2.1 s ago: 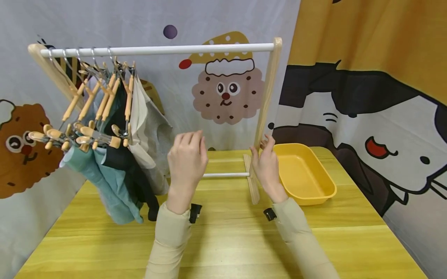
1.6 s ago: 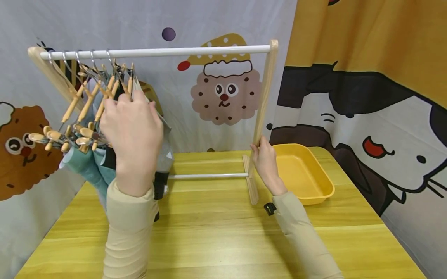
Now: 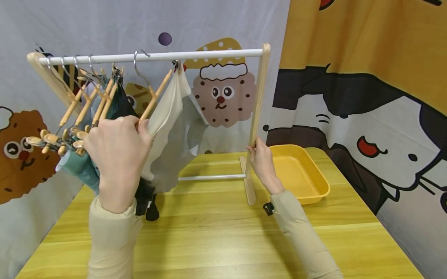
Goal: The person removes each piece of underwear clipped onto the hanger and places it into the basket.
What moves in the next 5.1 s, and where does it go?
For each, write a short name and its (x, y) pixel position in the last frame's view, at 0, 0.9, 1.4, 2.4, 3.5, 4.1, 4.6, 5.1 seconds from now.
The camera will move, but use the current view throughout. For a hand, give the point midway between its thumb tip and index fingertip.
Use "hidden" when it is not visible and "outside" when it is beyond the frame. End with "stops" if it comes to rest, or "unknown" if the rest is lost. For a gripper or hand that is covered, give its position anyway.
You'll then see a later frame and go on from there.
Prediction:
wooden clip hanger: (154, 98) (188, 144) (207, 158) (219, 159) (221, 158) stops
gray and white underwear: (171, 136) (195, 179) (209, 189) (223, 194) (227, 195) (226, 195) (192, 216) (193, 219)
left hand: (136, 127) (166, 166) (181, 176) (188, 168) (191, 162) stops
right hand: (251, 145) (258, 141) (265, 133) (279, 140) (285, 141) (287, 141) (286, 142) (287, 135)

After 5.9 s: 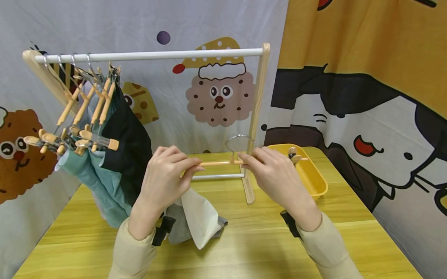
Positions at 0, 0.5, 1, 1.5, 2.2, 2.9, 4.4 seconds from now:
wooden clip hanger: (232, 162) (235, 163) (241, 161) (243, 161) (243, 161) (243, 161) (238, 163)
left hand: (203, 165) (205, 168) (192, 163) (187, 163) (185, 162) (183, 160) (220, 167)
right hand: (243, 162) (246, 164) (253, 162) (256, 162) (256, 163) (256, 163) (249, 164)

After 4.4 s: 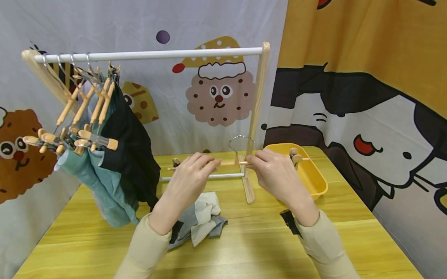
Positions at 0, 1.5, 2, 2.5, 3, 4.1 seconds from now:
wooden clip hanger: (237, 163) (218, 151) (205, 144) (193, 137) (187, 123) (212, 91)
gray and white underwear: (200, 221) (193, 212) (194, 224) (228, 196) (281, 160) (291, 174)
left hand: (219, 167) (197, 156) (184, 149) (173, 143) (170, 128) (195, 98)
right hand: (249, 164) (186, 240) (199, 225) (233, 192) (286, 149) (304, 168)

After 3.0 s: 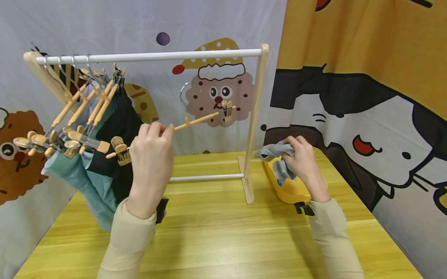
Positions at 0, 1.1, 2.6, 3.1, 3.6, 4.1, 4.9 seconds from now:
wooden clip hanger: (187, 124) (212, 92) (238, 93) (243, 93) stops
gray and white underwear: (281, 160) (290, 174) (287, 175) (291, 174) (300, 177) (295, 178) (295, 178)
wooden clip hanger: (106, 103) (106, 103) (106, 103) (106, 103) (106, 103) (106, 103) (112, 91)
black underwear: (124, 132) (124, 132) (124, 132) (124, 132) (124, 132) (124, 132) (140, 156)
left hand: (170, 129) (195, 99) (226, 100) (238, 99) (241, 111) (208, 98) (102, 95)
right hand: (286, 149) (304, 168) (289, 174) (285, 171) (275, 156) (253, 144) (247, 149)

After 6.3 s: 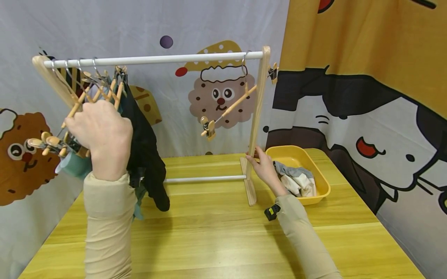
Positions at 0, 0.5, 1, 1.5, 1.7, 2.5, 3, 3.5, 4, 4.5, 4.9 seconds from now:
wooden clip hanger: (118, 97) (122, 97) (123, 94) (127, 96) (130, 99) (134, 117) (150, 130) (173, 143) (189, 159) (200, 170) (206, 176)
black underwear: (145, 155) (148, 153) (149, 149) (154, 149) (155, 150) (158, 161) (163, 172) (181, 187) (190, 198) (195, 205) (202, 210)
left hand: (108, 123) (110, 126) (110, 120) (116, 122) (119, 125) (123, 143) (138, 150) (159, 163) (172, 176) (179, 186) (185, 191)
right hand: (248, 152) (248, 152) (248, 152) (249, 152) (249, 152) (249, 152) (248, 152) (249, 152) (252, 150) (256, 140) (251, 144)

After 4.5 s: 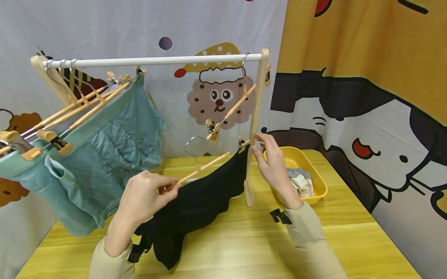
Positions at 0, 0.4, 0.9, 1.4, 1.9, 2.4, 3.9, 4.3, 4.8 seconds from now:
wooden clip hanger: (199, 170) (205, 176) (210, 179) (211, 179) (212, 179) (215, 179) (227, 178) (232, 177) (233, 176)
black underwear: (194, 205) (201, 211) (205, 212) (209, 213) (210, 213) (190, 234) (189, 233) (192, 232) (192, 230)
left hand: (178, 186) (184, 191) (187, 192) (188, 191) (189, 191) (191, 192) (193, 188) (178, 181) (179, 181)
right hand: (254, 140) (250, 145) (258, 154) (263, 156) (265, 156) (267, 156) (235, 177) (241, 176) (241, 175)

